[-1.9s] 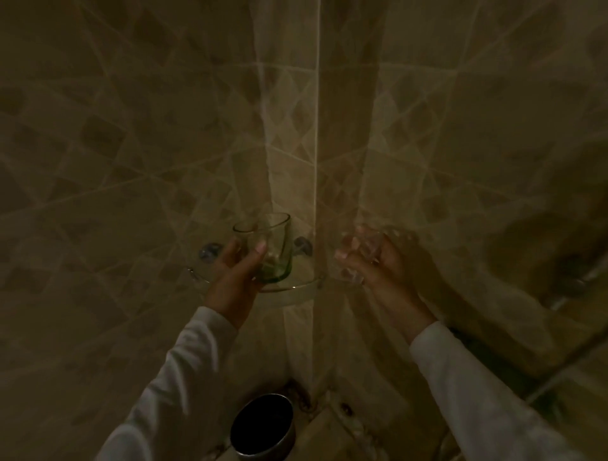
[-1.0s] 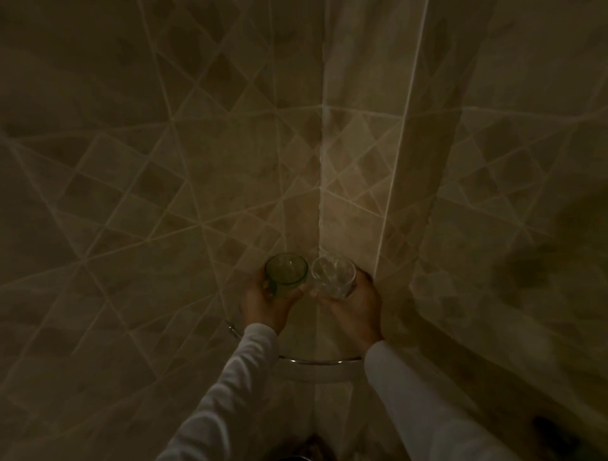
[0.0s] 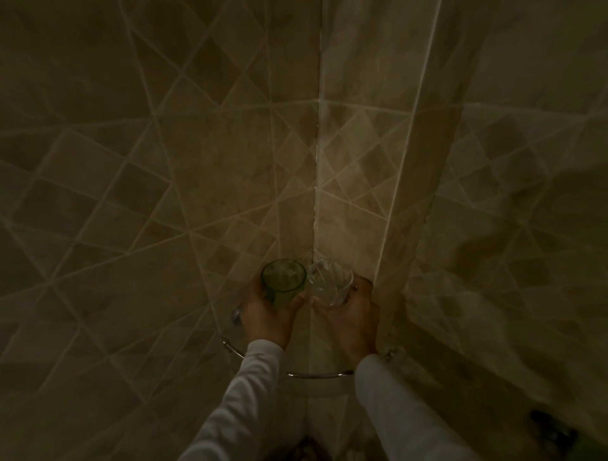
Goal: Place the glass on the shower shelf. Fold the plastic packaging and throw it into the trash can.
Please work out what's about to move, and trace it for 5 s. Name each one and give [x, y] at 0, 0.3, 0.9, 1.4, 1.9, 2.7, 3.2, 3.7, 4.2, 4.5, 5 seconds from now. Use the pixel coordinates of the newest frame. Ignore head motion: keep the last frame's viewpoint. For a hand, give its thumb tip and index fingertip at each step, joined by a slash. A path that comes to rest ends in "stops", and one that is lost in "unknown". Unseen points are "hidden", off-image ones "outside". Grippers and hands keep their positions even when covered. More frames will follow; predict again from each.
clear drinking glass: [331, 282] [328, 283] [316, 281] [316, 281] [316, 281] hidden hidden hidden hidden hidden hidden
left hand: [308, 295]/[269, 275] [308, 296]/[267, 275] [309, 325]/[262, 292] outside/[196, 449] unknown
right hand: [309, 297]/[346, 274] [305, 298]/[342, 281] [336, 334]/[359, 280] [290, 460]/[294, 379] outside unknown

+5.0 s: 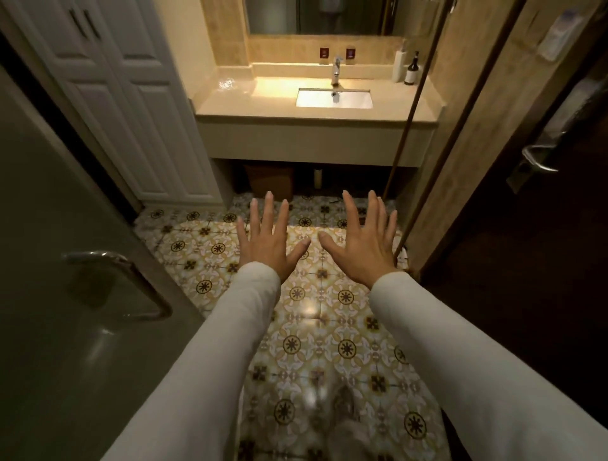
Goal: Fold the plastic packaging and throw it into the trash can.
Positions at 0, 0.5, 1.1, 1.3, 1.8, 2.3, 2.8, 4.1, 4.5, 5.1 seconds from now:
clear plastic packaging: [231, 86] [231, 86] [231, 86] [231, 86] [231, 86] [231, 86] [231, 86] [234, 77] [237, 63] [251, 52]
left hand: [307, 237]/[281, 202] [312, 165]/[290, 142] [266, 114]/[249, 98] [256, 101]/[240, 88] [250, 87]/[235, 77] [242, 69]/[227, 60] [223, 61]/[210, 54] [218, 75]/[220, 77] [220, 59]/[222, 58] [233, 40]/[234, 45]
right hand: [323, 229]/[349, 192] [327, 152]/[341, 127] [279, 106]/[289, 87] [268, 97]/[278, 80] [262, 80]/[269, 67] [253, 61]/[258, 51] [240, 58]/[246, 49] [253, 78]/[251, 78] [258, 69]/[256, 68] [265, 47]/[264, 49]

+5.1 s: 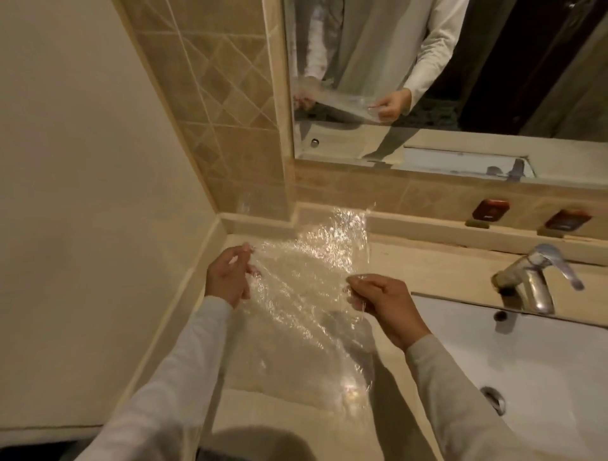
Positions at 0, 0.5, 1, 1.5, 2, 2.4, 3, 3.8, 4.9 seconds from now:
clear plastic packaging: [304, 299] [308, 279] [302, 277] [329, 334] [379, 355] [364, 297] [368, 356] outside hidden
left hand: [249, 244]/[253, 249] [244, 303]/[239, 297] [247, 320]/[242, 313] [308, 311]/[309, 279] [384, 288]/[380, 290] [341, 269]/[294, 250] [317, 318]/[314, 309] outside unknown
right hand: [352, 279]/[347, 280] [368, 265]/[366, 266] [385, 276]/[377, 280] [370, 316]/[363, 314] [409, 318]/[403, 309] [426, 263]/[421, 260] [446, 389]/[443, 376] outside unknown

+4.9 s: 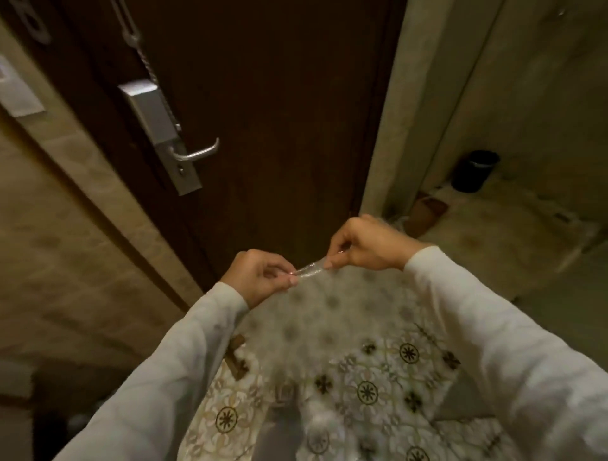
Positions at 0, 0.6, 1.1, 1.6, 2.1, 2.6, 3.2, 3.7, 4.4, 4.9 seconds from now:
clear plastic packaging: [318, 309] [392, 148] [476, 143] [544, 122] [571, 92] [602, 77] outside outside [599, 41] [537, 75]
left hand: [297, 282]/[297, 277] [349, 137]/[350, 137] [440, 131]/[439, 130] [517, 94]/[522, 93] [548, 72]/[546, 69] [574, 69]/[576, 68] outside outside [576, 38]/[577, 30] [521, 81]/[515, 76]
right hand: [323, 265]/[329, 265] [450, 149]/[463, 157] [511, 157]/[512, 154] outside/[607, 110] outside outside outside outside outside [555, 69]/[549, 70]

